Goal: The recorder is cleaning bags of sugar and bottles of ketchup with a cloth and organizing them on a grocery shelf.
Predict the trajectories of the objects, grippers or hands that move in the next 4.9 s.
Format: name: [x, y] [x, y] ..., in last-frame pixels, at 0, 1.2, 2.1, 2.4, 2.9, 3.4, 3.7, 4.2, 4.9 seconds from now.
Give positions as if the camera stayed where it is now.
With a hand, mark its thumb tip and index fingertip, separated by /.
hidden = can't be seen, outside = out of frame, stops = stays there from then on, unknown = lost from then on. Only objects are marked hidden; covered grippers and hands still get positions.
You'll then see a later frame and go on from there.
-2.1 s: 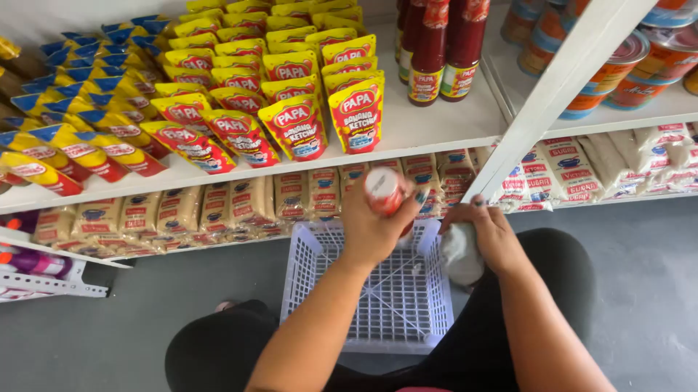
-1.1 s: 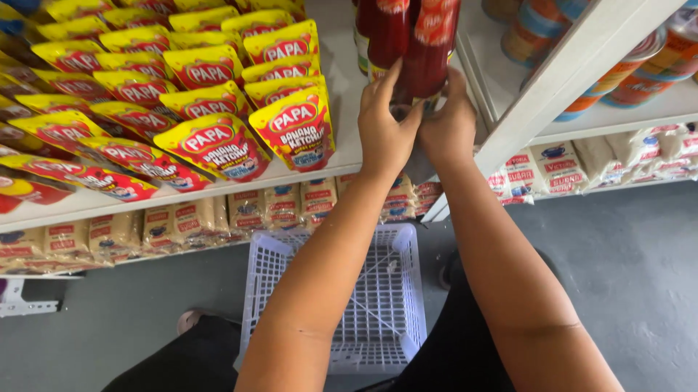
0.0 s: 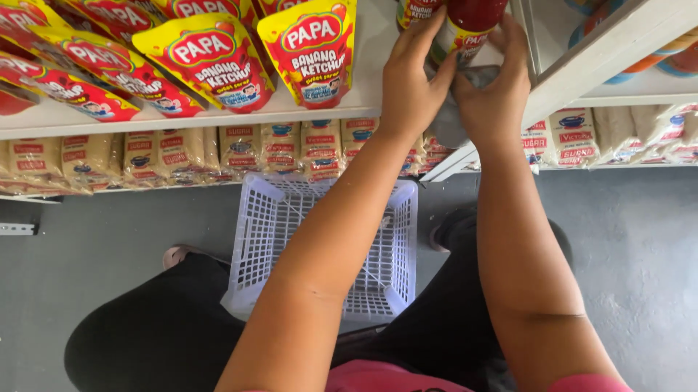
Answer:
ketchup bottle: [467, 27] [407, 72] stops
grey cleaning cloth: [456, 114] [375, 182] [361, 180] [377, 235] [395, 257] [371, 277] [393, 276] [344, 204] [326, 195]
brown sugar bag: hidden [311, 147] [304, 158] [302, 217] [322, 251] [340, 236] [337, 236] [299, 238] [299, 238]
brown sugar bag: hidden [361, 139] [355, 144] [351, 181] [373, 237] [372, 234] [372, 240] [369, 229] [369, 229]
left hand: [452, 53]/[442, 6] [310, 135]/[323, 136] [313, 159]/[321, 162] [298, 231]/[308, 223] [330, 243]/[325, 247] [347, 241]/[348, 247] [342, 245]/[318, 253] [278, 148]/[270, 165] [291, 141]/[293, 148]
right hand: [457, 72]/[510, 17] [381, 136]/[364, 154] [364, 147]/[356, 148] [377, 198]/[378, 197] [379, 237]/[401, 232] [372, 247]/[372, 251] [381, 258]/[399, 242] [342, 172]/[345, 176] [327, 163]/[333, 164]

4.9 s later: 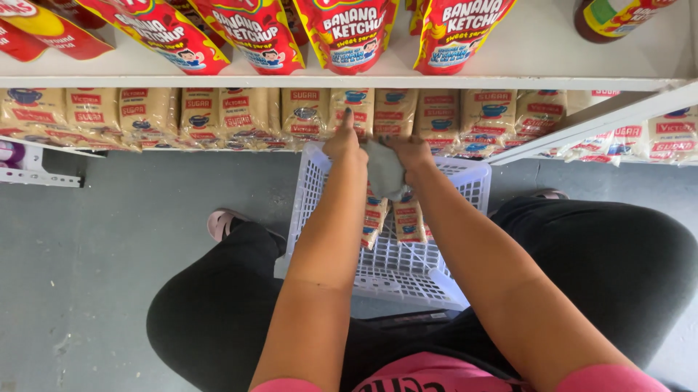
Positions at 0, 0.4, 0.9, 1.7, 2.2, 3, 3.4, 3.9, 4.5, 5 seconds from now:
grey cleaning cloth: [383, 170] [413, 211] [430, 266] [466, 158] [464, 157] [453, 217] [451, 206] [464, 229] [479, 221] [446, 129]
lavender plastic basket: [387, 229] [387, 229] [387, 229] [387, 229] [387, 229] [378, 227] [376, 214] [386, 228] [409, 230] [399, 231]
brown sugar bag: [351, 112] [361, 145] [374, 247] [401, 201] [410, 199] stops
brown sugar bag: [394, 114] [399, 161] [413, 231] [434, 211] stops
brown sugar bag: [487, 117] [487, 117] [487, 117] [487, 117] [487, 117] [487, 117] [487, 117] [487, 117] [487, 117] [486, 86]
left hand: [347, 109]/[346, 118] [351, 169]/[336, 167] [364, 253]/[361, 246] [413, 183]/[407, 170] [385, 165]/[386, 149] [284, 223]/[276, 209] [285, 227]/[274, 217] [301, 228]/[285, 230] [316, 219]/[299, 207] [319, 208]/[302, 191]
right hand: [388, 135]/[392, 137] [409, 185]/[406, 172] [420, 247]/[419, 243] [505, 115]/[494, 127] [489, 115]/[485, 118] [458, 190]/[467, 180] [451, 176]/[463, 159] [460, 197]/[471, 177] [483, 182]/[506, 158] [476, 89]/[483, 93]

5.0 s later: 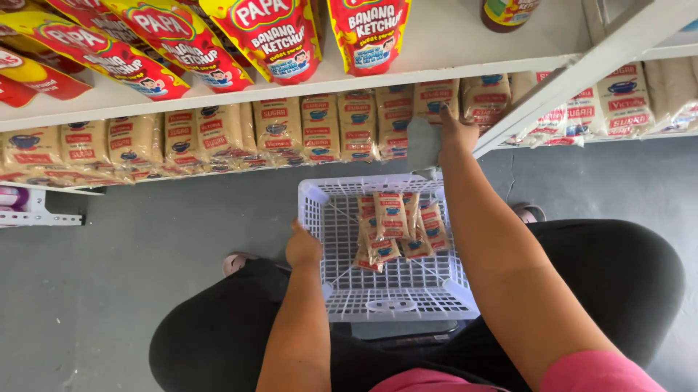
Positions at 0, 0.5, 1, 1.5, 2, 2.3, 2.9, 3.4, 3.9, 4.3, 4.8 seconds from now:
grey cleaning cloth: [422, 145] [418, 127] [432, 152] [457, 155] [449, 133] [459, 129] [434, 181] [445, 186] [448, 171] [440, 172] [456, 187]
brown sugar bag: [436, 102] [432, 97] [432, 108] [404, 209] [405, 223] [420, 230] [420, 230] hidden hidden hidden hidden
brown sugar bag: [486, 98] [486, 98] [486, 98] [486, 98] [493, 108] [502, 105] [443, 119] [404, 230] [414, 209] stops
left hand: [311, 233]/[293, 219] [308, 236]/[293, 220] [389, 178]/[381, 168] [408, 220]/[403, 206] [403, 238]/[386, 219] [382, 237]/[376, 221] [420, 151]/[415, 139] [399, 226]/[397, 213] [404, 181]/[392, 172] [383, 123]/[384, 131] [388, 146]/[399, 151]
right hand: [443, 105]/[452, 107] [442, 95]/[447, 101] [441, 122]/[436, 123] [489, 112]/[466, 130] [491, 99]/[481, 102] [492, 95]/[488, 96] [454, 144]/[437, 137] [452, 143]/[444, 151] [448, 124]/[449, 138] [434, 133]/[439, 143] [456, 155]/[453, 162]

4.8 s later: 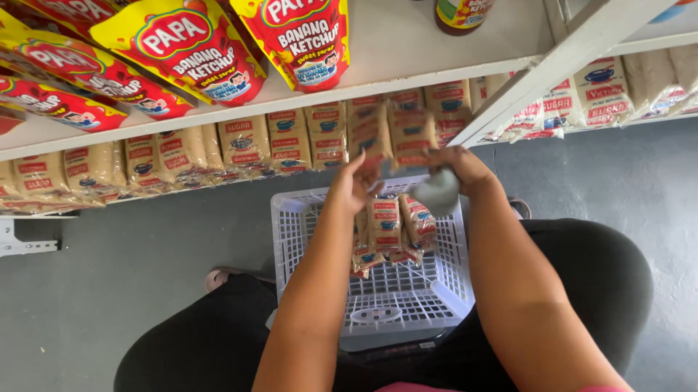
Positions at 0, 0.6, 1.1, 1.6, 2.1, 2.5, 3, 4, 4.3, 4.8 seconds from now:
grey cleaning cloth: [436, 192] [457, 257] [433, 211] [431, 155] [424, 153] [421, 152] [442, 207] [381, 192] [372, 190] [382, 168]
brown sugar bag: [369, 135] [383, 245] [383, 231] hidden hidden hidden hidden hidden hidden hidden
brown sugar bag: [412, 135] [420, 228] [419, 248] [419, 248] [419, 248] [419, 248] [419, 248] [419, 248] hidden hidden
brown sugar bag: hidden [404, 127] [404, 127] [404, 127] [399, 121] [390, 126] [383, 197] [358, 234] stops
brown sugar bag: hidden [447, 116] [447, 116] [447, 116] [442, 110] [437, 112] [414, 160] [397, 236] stops
brown sugar bag: hidden hidden hidden hidden hidden hidden hidden [331, 129] [335, 135] [340, 140]
left hand: [363, 153]/[376, 156] [376, 271]/[378, 262] [396, 239]/[388, 228] [396, 152]/[400, 150] [396, 131]/[411, 136] [384, 118]/[386, 127] [373, 197]/[373, 189] [328, 168]/[332, 168] [331, 158]/[331, 154] [336, 152]/[337, 153]
right hand: [433, 159]/[432, 166] [443, 253]/[447, 240] [418, 181]/[418, 182] [456, 137]/[443, 131] [449, 123]/[439, 126] [440, 126]/[425, 124] [426, 177]/[425, 178] [385, 164]/[393, 146] [371, 159]/[384, 140] [389, 129]/[396, 129]

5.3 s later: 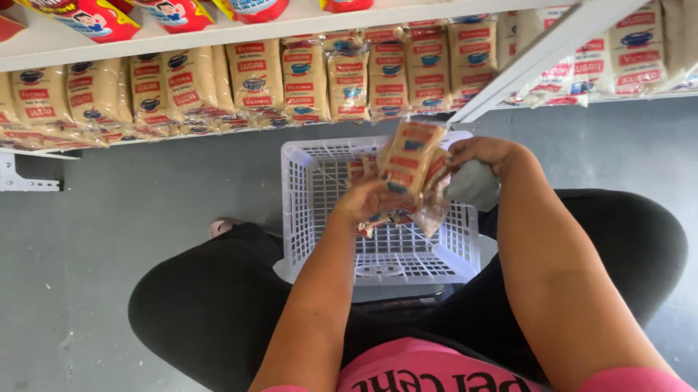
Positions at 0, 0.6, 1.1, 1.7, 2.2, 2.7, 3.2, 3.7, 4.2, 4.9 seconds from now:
grey cleaning cloth: [473, 185] [456, 214] [433, 186] [382, 178] [398, 170] [460, 203] [429, 164] [425, 130] [426, 126] [448, 167]
brown sugar bag: [410, 160] [410, 184] [399, 189] hidden hidden hidden hidden hidden hidden hidden
brown sugar bag: [435, 174] [438, 186] [416, 174] hidden hidden hidden hidden hidden hidden hidden
brown sugar bag: [304, 81] [304, 81] [304, 81] [308, 81] [322, 92] [424, 172] stops
brown sugar bag: hidden hidden [390, 75] [390, 75] [390, 75] [390, 75] [390, 75] [392, 76] [392, 84] [387, 140]
brown sugar bag: hidden hidden [431, 67] [431, 67] [431, 67] [431, 67] [431, 67] [434, 68] [436, 69] [418, 112]
left hand: [384, 178]/[398, 175] [408, 202]/[394, 194] [309, 126]/[304, 123] [307, 86]/[313, 95] [325, 112]/[329, 116] [426, 197]/[415, 194] [382, 131]/[383, 124] [385, 94]/[390, 93] [378, 83]/[387, 90] [381, 145]/[384, 136]
right hand: [449, 158]/[442, 157] [448, 195]/[457, 188] [424, 159]/[435, 149] [371, 142]/[370, 139] [397, 111]/[387, 123] [440, 172]/[459, 171] [429, 120]/[434, 107] [448, 85]/[443, 87] [446, 80]/[441, 82] [440, 124]/[427, 125]

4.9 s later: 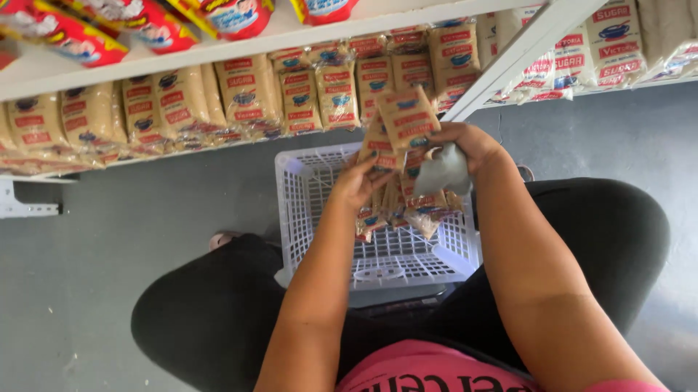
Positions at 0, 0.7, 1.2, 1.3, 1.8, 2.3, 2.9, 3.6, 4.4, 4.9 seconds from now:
grey cleaning cloth: [443, 173] [383, 244] [365, 174] [362, 165] [350, 145] [373, 154] [394, 221] [429, 126] [431, 121] [435, 112]
brown sugar bag: [380, 147] [344, 184] [346, 194] [346, 194] hidden hidden hidden hidden hidden hidden
brown sugar bag: [409, 120] [363, 185] [358, 190] [358, 191] [353, 196] [353, 196] hidden hidden hidden hidden
brown sugar bag: [300, 101] [300, 101] [300, 101] [300, 101] [304, 95] [303, 119] [323, 195] [324, 186] stops
brown sugar bag: [338, 96] [338, 96] [338, 96] [338, 96] [343, 88] [346, 103] [355, 187] [346, 175] stops
brown sugar bag: [454, 57] [454, 57] [454, 57] [454, 57] [454, 57] [454, 57] [454, 57] [454, 57] [478, 44] [477, 39]
left hand: [374, 152]/[376, 142] [358, 200]/[354, 185] [299, 121]/[284, 120] [299, 116]/[301, 113] [301, 101]/[305, 110] [311, 141]/[312, 139] [335, 201]/[332, 199] [380, 130]/[374, 120] [383, 150]/[377, 142] [367, 167]/[364, 158]
right hand: [432, 130]/[419, 131] [372, 206]/[376, 196] [354, 120]/[363, 112] [353, 115]/[357, 115] [353, 103]/[347, 111] [372, 121]/[378, 117] [380, 196]/[380, 191] [461, 78]/[452, 85] [480, 54]/[457, 65] [489, 46]/[478, 53]

